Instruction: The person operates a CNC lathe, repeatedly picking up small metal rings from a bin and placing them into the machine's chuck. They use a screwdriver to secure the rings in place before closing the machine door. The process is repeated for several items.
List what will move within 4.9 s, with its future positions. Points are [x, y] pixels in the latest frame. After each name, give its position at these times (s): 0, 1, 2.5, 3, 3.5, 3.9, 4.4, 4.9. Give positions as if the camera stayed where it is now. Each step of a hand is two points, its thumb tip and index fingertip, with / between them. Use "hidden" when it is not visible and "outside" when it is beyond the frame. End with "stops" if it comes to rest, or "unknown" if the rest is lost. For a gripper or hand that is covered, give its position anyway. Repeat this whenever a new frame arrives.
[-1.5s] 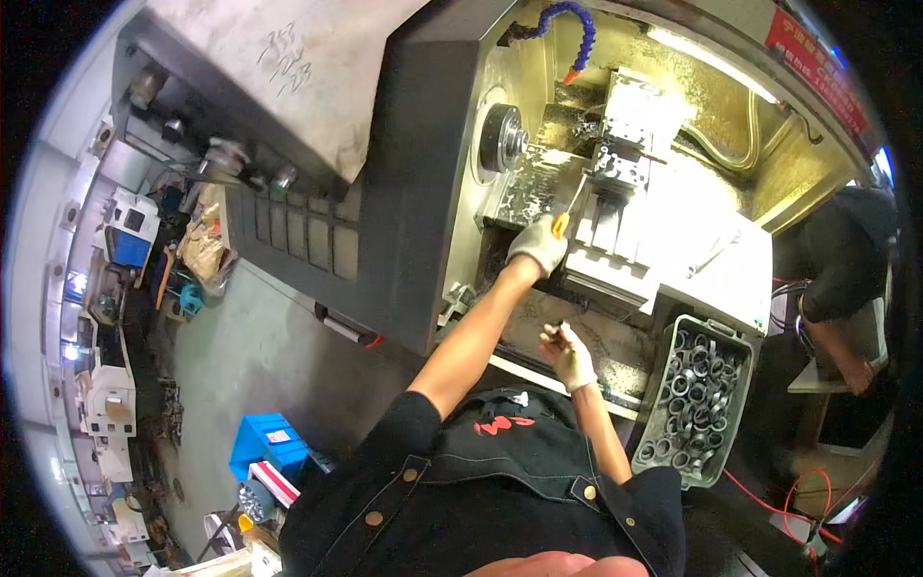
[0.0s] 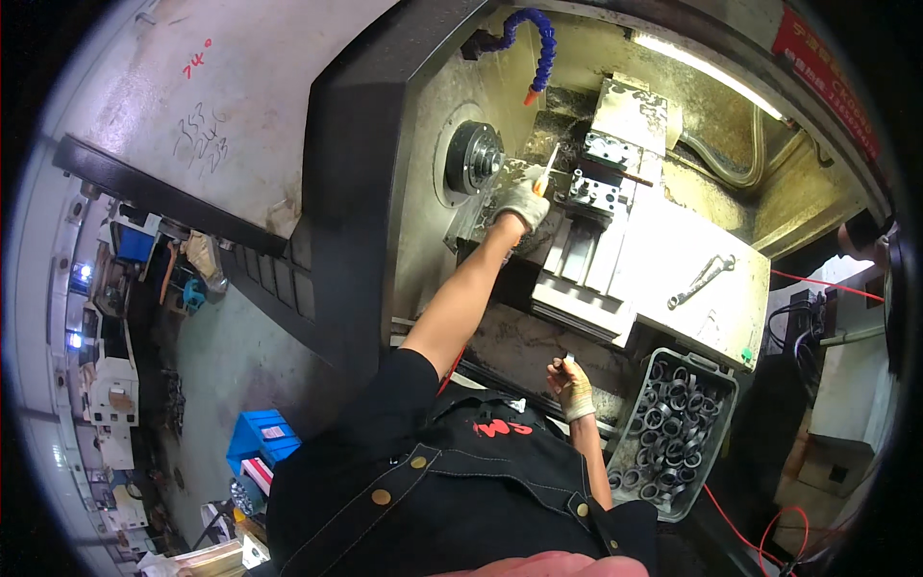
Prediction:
orange-handled screwdriver: [545, 175] [545, 197] [469, 265] [461, 256] [473, 234] [482, 242] stops
small metal ring: [568, 361] [570, 363] [514, 164] [513, 149] [511, 163] [512, 158] [511, 164] [504, 168]
small metal ring: [495, 160] [495, 160] [495, 160] [491, 159] [502, 178] stops
left hand: [542, 198]/[538, 190] [541, 216]/[536, 219] [464, 288]/[459, 281] [458, 279]/[451, 268] [468, 258]/[461, 252] [476, 266]/[468, 261] [474, 267]/[468, 261] [476, 262]/[470, 253]
right hand: [567, 360]/[561, 361] [570, 362]/[566, 365] [519, 164]/[520, 166] [485, 153]/[499, 158] [504, 162]/[504, 166] [512, 163]/[508, 163] [499, 166]/[501, 167] [505, 163]/[498, 166]

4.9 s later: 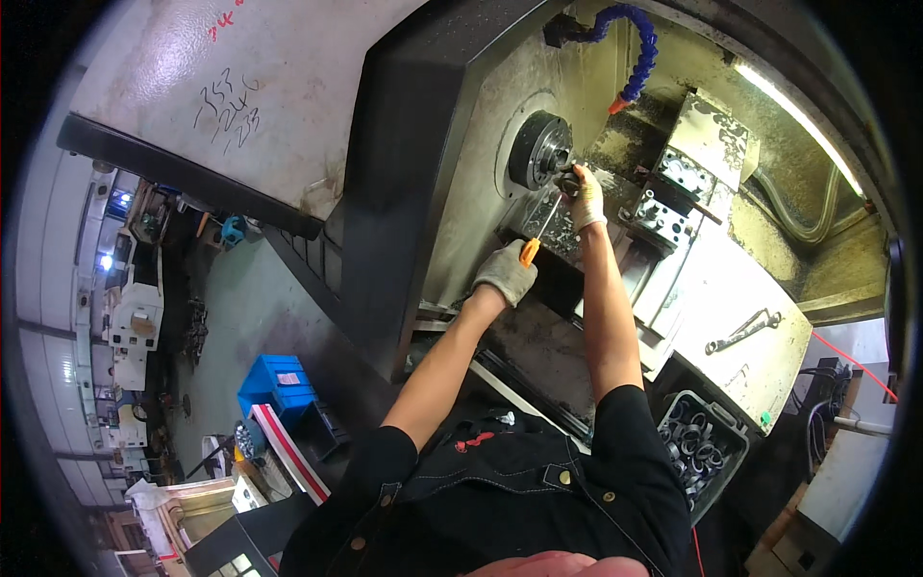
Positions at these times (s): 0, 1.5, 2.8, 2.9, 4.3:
orange-handled screwdriver: [537, 239] [540, 218] [310, 382] [302, 369] [312, 244]
small metal ring: [574, 169] [569, 166] [555, 161] stops
left hand: [527, 263]/[522, 252] [528, 243]/[524, 234] [358, 387]/[361, 372] [339, 371]/[339, 356] [320, 264]/[303, 245]
right hand: [576, 164]/[568, 166] [565, 173]/[572, 162] [564, 159]/[569, 164] [565, 157]/[571, 165] [552, 212]/[549, 215]

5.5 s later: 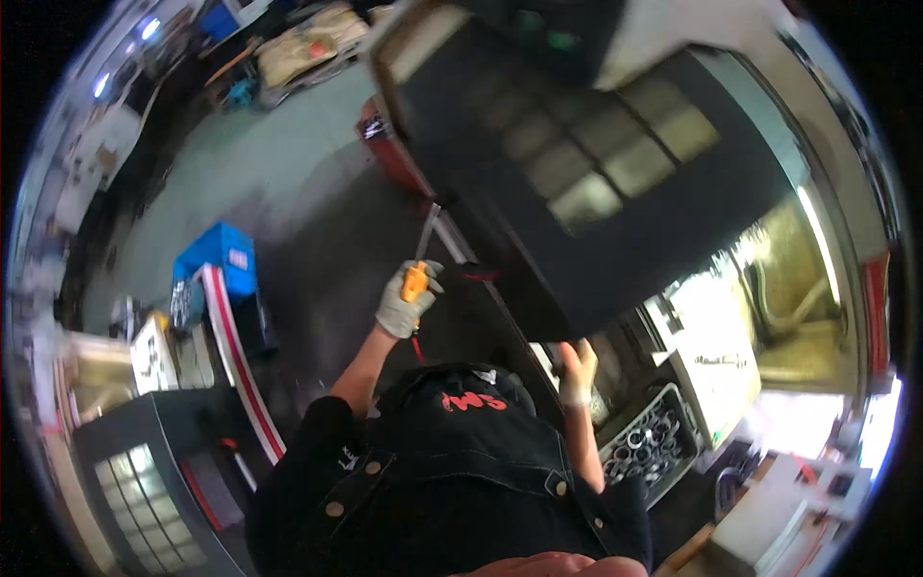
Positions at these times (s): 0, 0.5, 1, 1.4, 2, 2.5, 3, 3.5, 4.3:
orange-handled screwdriver: [420, 264] [371, 318] [319, 361] [286, 332] [256, 385] [273, 438] [258, 462] [246, 468] [214, 501]
dark sliding lathe door with grid window: [591, 195] [432, 237] [432, 237] hidden hidden hidden hidden hidden hidden
dark sliding lathe door with grid window: [166, 493] [166, 493] [166, 493] [166, 493] [166, 493] [175, 501] [198, 546] [214, 576] [214, 576]
small metal ring: hidden [454, 332] [314, 262] [269, 272] [198, 330] [200, 378] [206, 426] [215, 470] [182, 503]
left hand: [432, 296]/[431, 273] [374, 338]/[366, 320] [324, 378]/[320, 367] [292, 346]/[291, 343] [266, 387]/[261, 389] [290, 440]/[277, 442] [264, 458]/[258, 459] [251, 463]/[251, 467] [217, 493]/[223, 499]
right hand: [564, 343]/[564, 348] [459, 345]/[458, 319] [309, 246]/[304, 258] [260, 260]/[261, 276] [194, 321]/[193, 328] [172, 365]/[172, 374] [194, 440]/[205, 450] [211, 465]/[220, 473] [187, 519]/[188, 508]

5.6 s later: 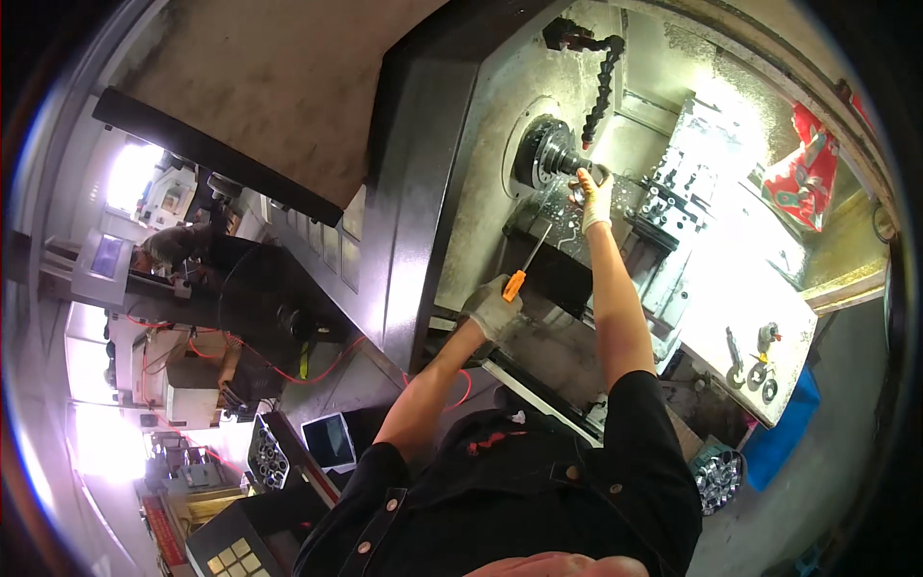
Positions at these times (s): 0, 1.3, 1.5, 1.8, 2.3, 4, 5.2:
orange-handled screwdriver: [522, 271] [327, 364] [302, 271] [320, 231] [309, 230] [492, 446] [571, 538]
dark sliding lathe door with grid window: [378, 238] [378, 238] [378, 238] [378, 238] [378, 238] [495, 342] [514, 440]
small metal ring: [597, 175] [582, 166] [576, 161] [577, 164] [578, 164] hidden hidden
left hand: [516, 295]/[510, 287] [355, 379]/[354, 358] [298, 279]/[295, 251] [325, 239]/[319, 224] [311, 249]/[310, 228] [490, 443]/[510, 425] [556, 537]/[573, 539]
right hand: [580, 168]/[596, 166] [588, 160]/[588, 170] [588, 152]/[585, 170] [587, 154]/[585, 167] [578, 160]/[584, 175] [638, 507]/[641, 502] [537, 558]/[535, 558]

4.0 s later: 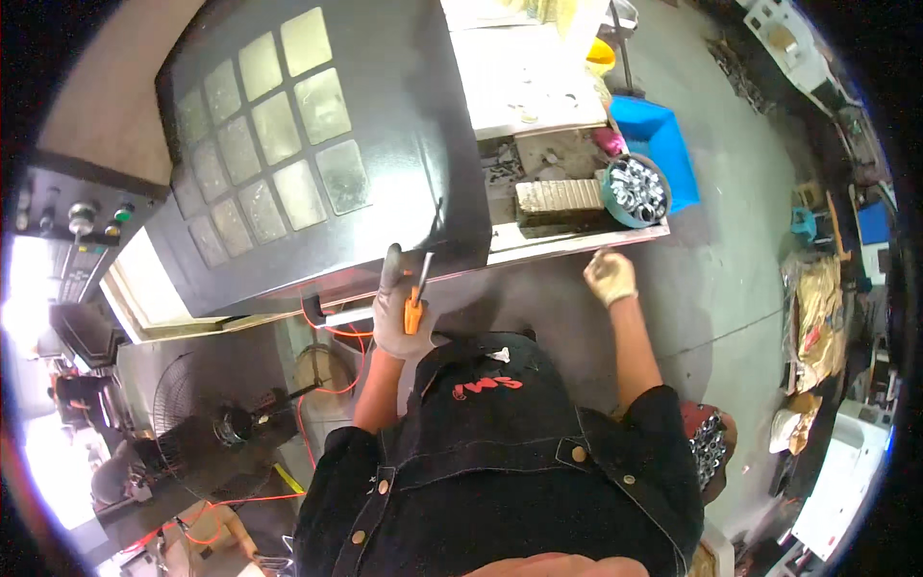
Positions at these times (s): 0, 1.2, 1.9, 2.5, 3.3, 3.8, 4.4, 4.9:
orange-handled screwdriver: [418, 294] [579, 312] [505, 359] [525, 460] [440, 562] [440, 552] [446, 552] [448, 565]
dark sliding lathe door with grid window: [317, 173] [375, 187] stops
small metal ring: hidden hidden hidden hidden hidden [340, 523] [338, 562] hidden
left hand: [418, 300]/[408, 255] [568, 325]/[580, 309] [493, 369]/[507, 359] [509, 457]/[522, 461] [429, 554]/[434, 563] [434, 543]/[441, 554] [445, 545]/[449, 555] [448, 555]/[452, 564]
right hand: [603, 256]/[601, 251] [601, 405]/[599, 407] [534, 441]/[539, 441] [402, 482]/[403, 481] [363, 560]/[363, 558] [339, 527]/[334, 525] [331, 566]/[337, 567] outside

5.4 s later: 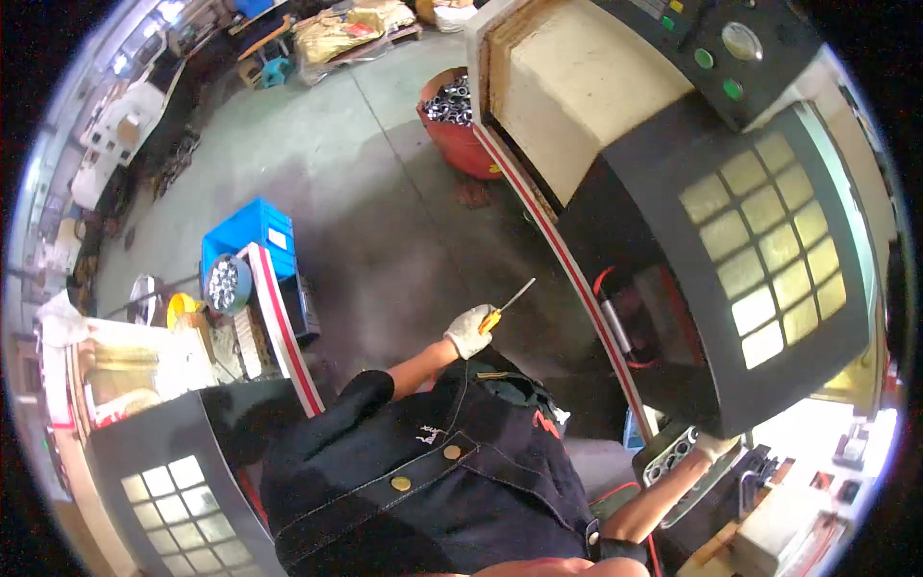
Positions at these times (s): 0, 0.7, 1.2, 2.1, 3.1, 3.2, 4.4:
orange-handled screwdriver: [500, 310] [492, 307] [602, 327] [668, 248] [680, 242] [679, 241] [690, 229]
dark sliding lathe door with grid window: [721, 281] [661, 174] [658, 142] stops
small metal ring: hidden hidden [726, 181] [726, 181] [728, 182] [729, 182] [720, 210]
small metal ring: hidden hidden [685, 280] [679, 295] [736, 191] [737, 191] [726, 194]
left hand: [489, 332]/[495, 311] [487, 329]/[494, 317] [591, 342]/[596, 331] [662, 266]/[657, 251] [675, 256]/[669, 247] [674, 256]/[669, 247] [683, 244]/[676, 235]
right hand: [737, 410]/[739, 395] [711, 293]/[703, 282] [687, 286]/[683, 276] [688, 298]/[675, 290] [724, 179]/[727, 183] [725, 179]/[727, 183] [728, 199]/[717, 198]

